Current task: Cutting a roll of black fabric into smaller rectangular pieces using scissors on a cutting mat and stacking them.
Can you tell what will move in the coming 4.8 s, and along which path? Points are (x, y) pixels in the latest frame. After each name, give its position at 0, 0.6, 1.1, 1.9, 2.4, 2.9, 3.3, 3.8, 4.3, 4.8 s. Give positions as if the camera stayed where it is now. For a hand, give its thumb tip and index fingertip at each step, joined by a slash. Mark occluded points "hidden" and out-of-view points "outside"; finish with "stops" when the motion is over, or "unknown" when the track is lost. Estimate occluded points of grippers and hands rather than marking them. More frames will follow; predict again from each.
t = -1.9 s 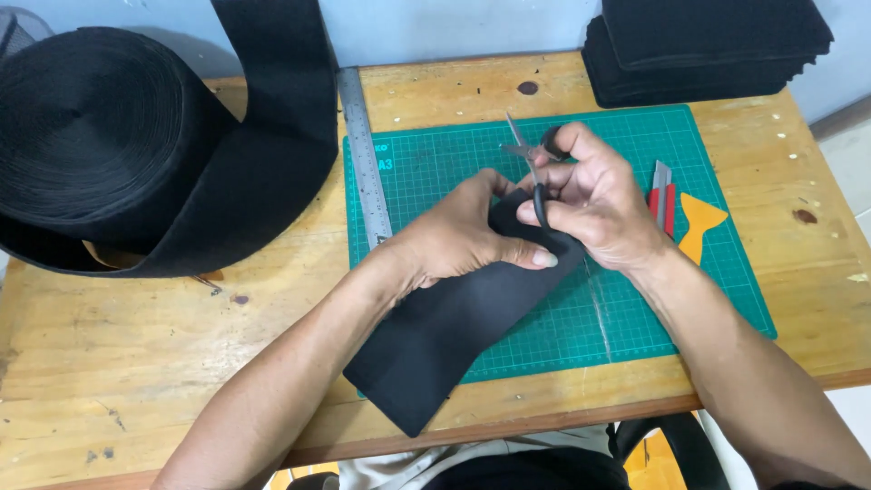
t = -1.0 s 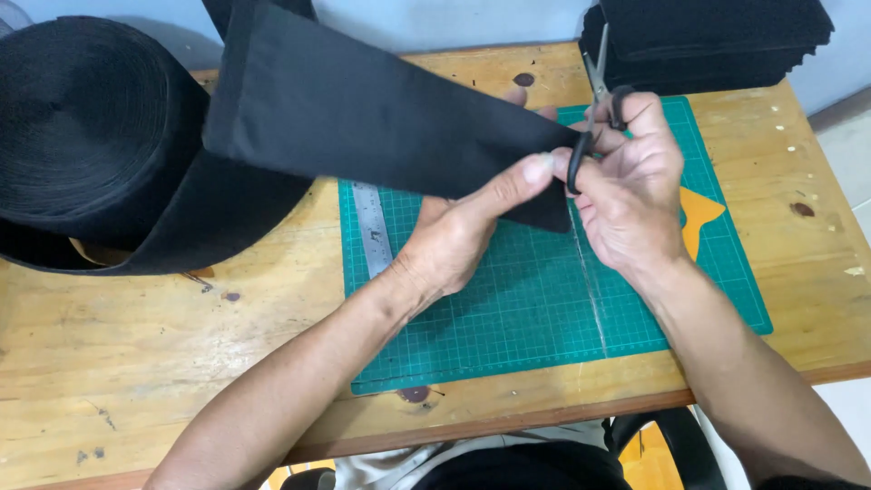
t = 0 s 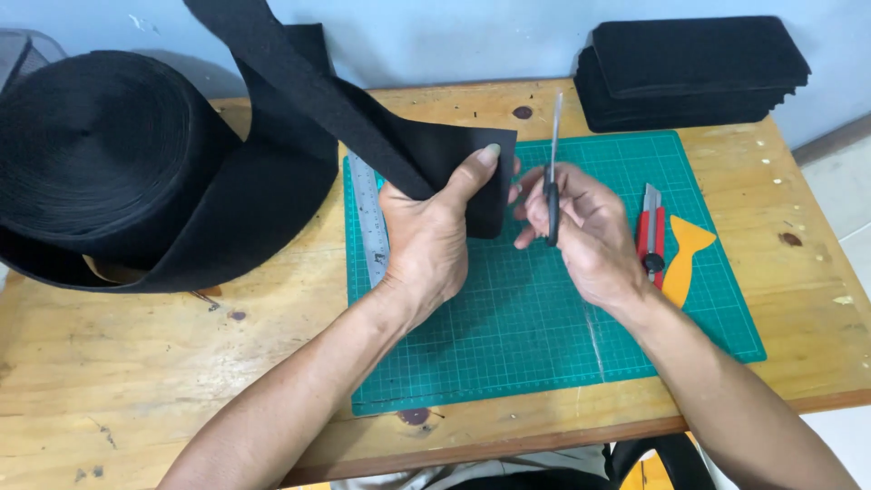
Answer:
black rectangular fabric piece: (395, 143) (395, 121) (404, 124) (418, 129) (422, 128) (422, 126) (427, 129) (432, 125) (435, 121) (435, 115)
black-handled scissors: (553, 174) (527, 199) (531, 197) (524, 201) stops
left hand: (492, 152)/(474, 149) (508, 156)/(482, 186) (510, 155)/(488, 189) (508, 152)/(489, 163) (517, 167)/(502, 175) (518, 165)/(505, 178) (517, 169)/(508, 182) (518, 165)/(512, 174) (507, 161)/(496, 167) (505, 170)/(491, 163)
right hand: (530, 209)/(530, 208) (529, 236)/(501, 227) (540, 234)/(503, 223) (515, 231)/(499, 236) (513, 234)/(496, 233) (516, 235)/(496, 233) (518, 235)/(498, 233) (527, 236)/(503, 231) (528, 241)/(502, 248) (525, 239)/(501, 253)

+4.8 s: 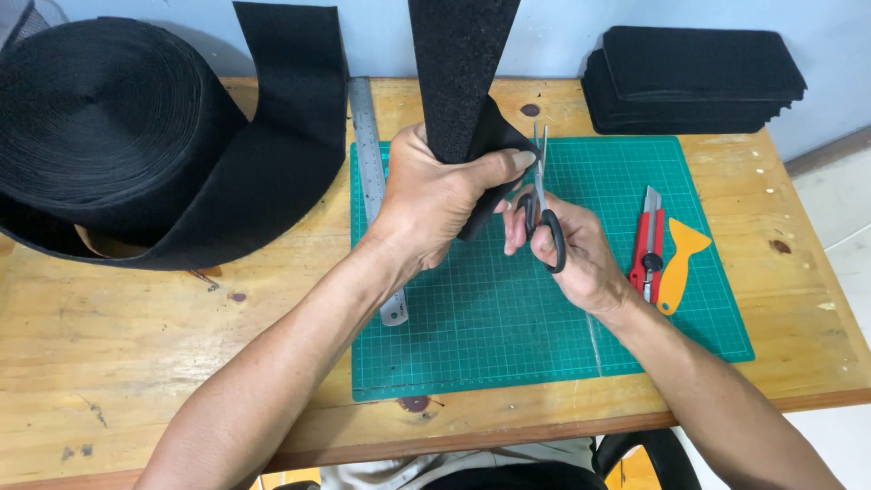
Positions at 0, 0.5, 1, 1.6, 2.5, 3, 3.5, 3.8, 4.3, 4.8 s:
black rectangular fabric piece: (456, 103) (458, 104) (459, 104) (455, 103) (451, 102) (448, 102) (430, 90) (416, 93) (361, 80) (371, 88)
black-handled scissors: (539, 196) (537, 198) (537, 201) (530, 206) (523, 213) (522, 209) (563, 167) (555, 176) (565, 173) (611, 140)
left hand: (522, 162)/(509, 154) (531, 164)/(515, 150) (530, 169)/(514, 154) (517, 170)/(491, 167) (508, 178)/(490, 164) (504, 173)/(486, 164) (498, 131)/(464, 146) (498, 120)/(472, 132) (434, 75)/(412, 67) (433, 87)/(406, 79)
right hand: (539, 231)/(511, 246) (540, 234)/(513, 249) (543, 240)/(517, 253) (536, 246)/(520, 260) (531, 250)/(522, 268) (523, 241)/(516, 258) (599, 186)/(551, 238) (556, 209)/(534, 236) (555, 210)/(552, 217) (576, 175)/(604, 155)

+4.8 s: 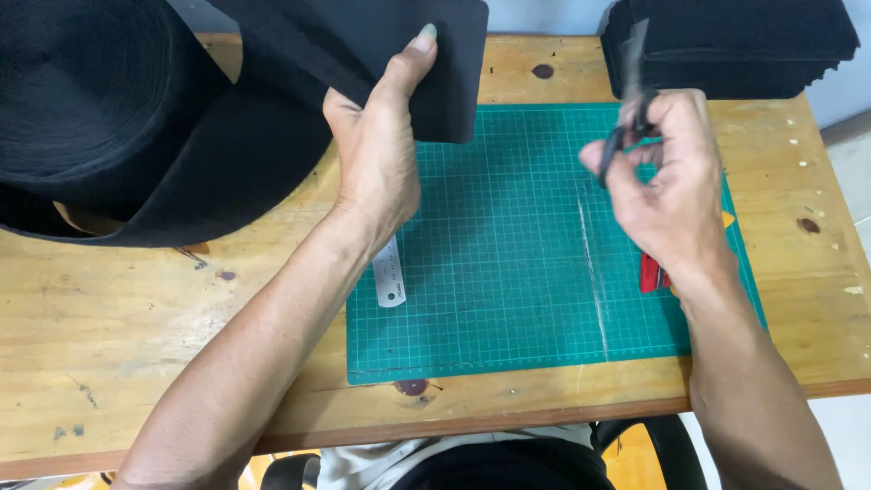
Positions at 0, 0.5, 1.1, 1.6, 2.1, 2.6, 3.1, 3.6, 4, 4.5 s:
black rectangular fabric piece: (357, 44) (429, 100) (436, 107) (500, 82) (509, 112) (483, 146) (505, 194) (477, 196) stops
black-handled scissors: (631, 106) (684, 94) (723, 91) (719, 76) (714, 71) (665, 84) (583, 128) (561, 161) (544, 179) (544, 175)
left hand: (427, 42)/(398, 34) (531, 128)/(515, 111) (540, 135)/(522, 116) (439, 57)/(416, 39) (430, 119)/(432, 85) (396, 167)/(403, 130) (534, 185)/(537, 147) (509, 121)/(495, 146) stops
right hand: (589, 146)/(623, 123) (619, 139)/(669, 115) (647, 124)/(689, 103) (657, 109)/(701, 102) (657, 101)/(700, 99) (620, 127)/(664, 104) (558, 173)/(581, 140) (557, 191)/(555, 203) (539, 213)/(550, 225) (536, 196)/(545, 230)

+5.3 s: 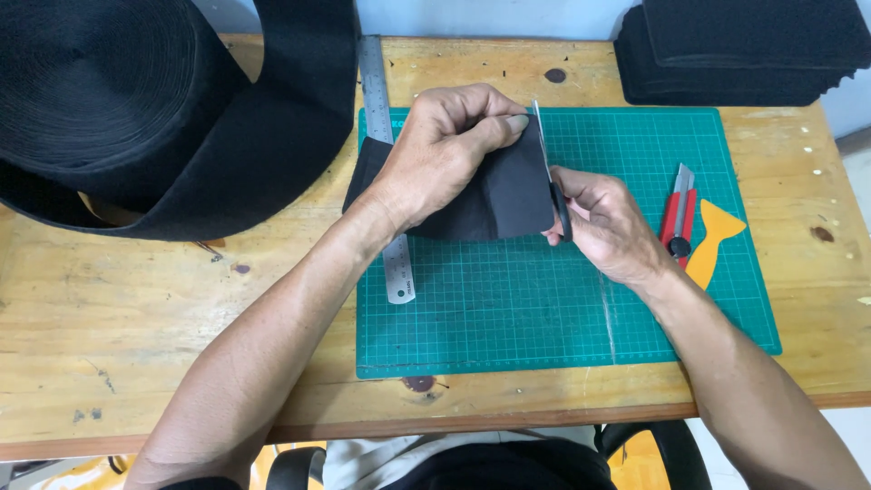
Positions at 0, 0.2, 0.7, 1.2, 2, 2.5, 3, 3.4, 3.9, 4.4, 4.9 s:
black rectangular fabric piece: (485, 197) (488, 202) (484, 204) (482, 206) (479, 207) (480, 211) (477, 210) (479, 212) (471, 212) (460, 212) (481, 238)
black-handled scissors: (550, 177) (553, 178) (559, 179) (552, 180) (550, 182) (556, 185) (551, 183) (556, 185) (551, 184) (552, 177) (607, 130)
left hand: (521, 118)/(521, 138) (524, 122)/(524, 145) (528, 121)/(518, 150) (526, 124)/(517, 151) (525, 124)/(520, 150) (530, 125)/(524, 150) (524, 124)/(524, 149) (531, 129)/(531, 150) (526, 132)/(524, 157) (519, 130)/(502, 159) (551, 177)/(541, 194)
right hand: (548, 199)/(553, 232) (548, 199)/(548, 229) (560, 202)/(546, 227) (552, 200)/(557, 236) (555, 206)/(560, 239) (556, 207)/(554, 232) (537, 219)/(536, 229) (541, 211)/(546, 230) (550, 214)/(548, 233) (550, 203)/(543, 224) (566, 179)/(606, 132)

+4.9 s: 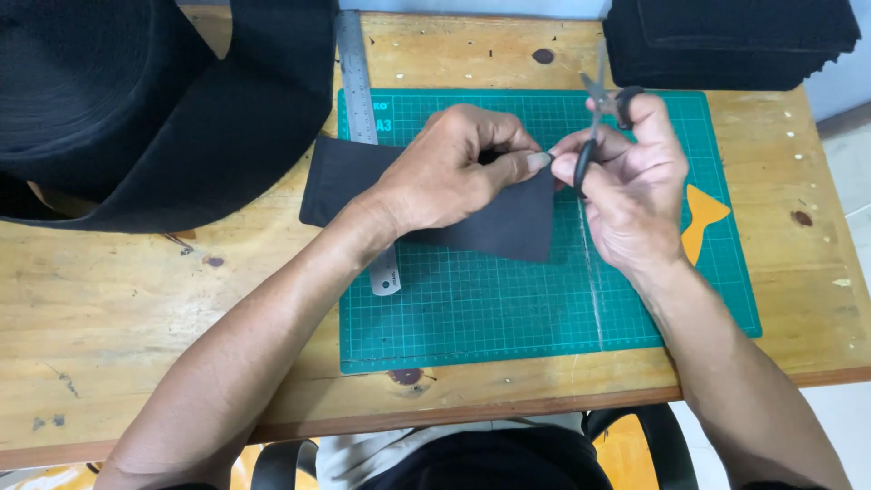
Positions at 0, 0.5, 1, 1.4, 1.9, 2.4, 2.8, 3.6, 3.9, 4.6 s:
black rectangular fabric piece: (470, 225) (465, 201) (462, 194) (464, 199) (462, 201) (462, 202) (458, 201) (449, 222) (454, 228) (501, 136)
black-handled scissors: (600, 112) (573, 140) (553, 159) (550, 160) (551, 162) (551, 163) (546, 163) (619, 106) (581, 112) (683, 59)
left hand: (542, 160)/(532, 178) (529, 112)/(527, 131) (519, 93)/(517, 117) (525, 100)/(521, 125) (526, 105)/(516, 129) (527, 107)/(520, 131) (522, 105)/(513, 131) (533, 141)/(544, 145) (536, 161)/(529, 133) (374, 111)/(387, 79)
right hand: (557, 163)/(598, 113) (571, 179)/(569, 202) (557, 184)/(530, 201) (555, 184)/(559, 215) (540, 198)/(509, 190) (549, 191)/(530, 210) (535, 192)/(542, 217) (586, 153)/(572, 135) (555, 165)/(597, 116) (635, 103)/(678, 80)

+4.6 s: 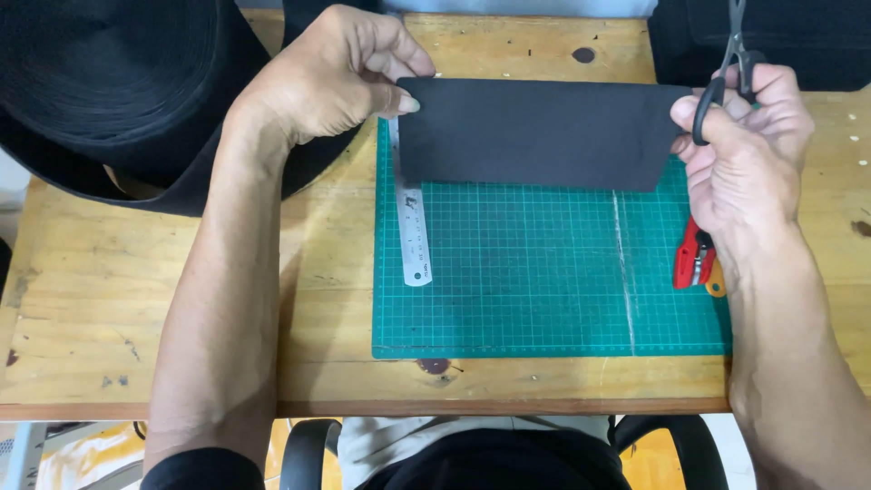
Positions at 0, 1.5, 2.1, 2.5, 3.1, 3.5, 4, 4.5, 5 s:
black rectangular fabric piece: (538, 133) (534, 146) (568, 239) (548, 207) (510, 146) (530, 123) (551, 158) (561, 119) (519, 76)
black-handled scissors: (732, 57) (704, 72) (665, 97) (624, 109) (604, 123) (649, 103) (707, 81) (669, 95) (656, 107)
left hand: (414, 107)/(428, 76) (567, 93)/(551, 81) (594, 131)/(577, 126) (540, 73)/(527, 76) (466, 13)/(451, 16) (545, 87)/(520, 55) (576, 129)/(552, 99) (592, 142)/(569, 98) (556, 86)/(528, 59)
right hand: (679, 103)/(726, 79) (652, 127)/(694, 100) (613, 146)/(669, 116) (583, 160)/(629, 122) (572, 175)/(618, 132) (603, 155)/(648, 121) (645, 127)/(686, 105) (615, 146)/(666, 113) (619, 143)/(631, 129)

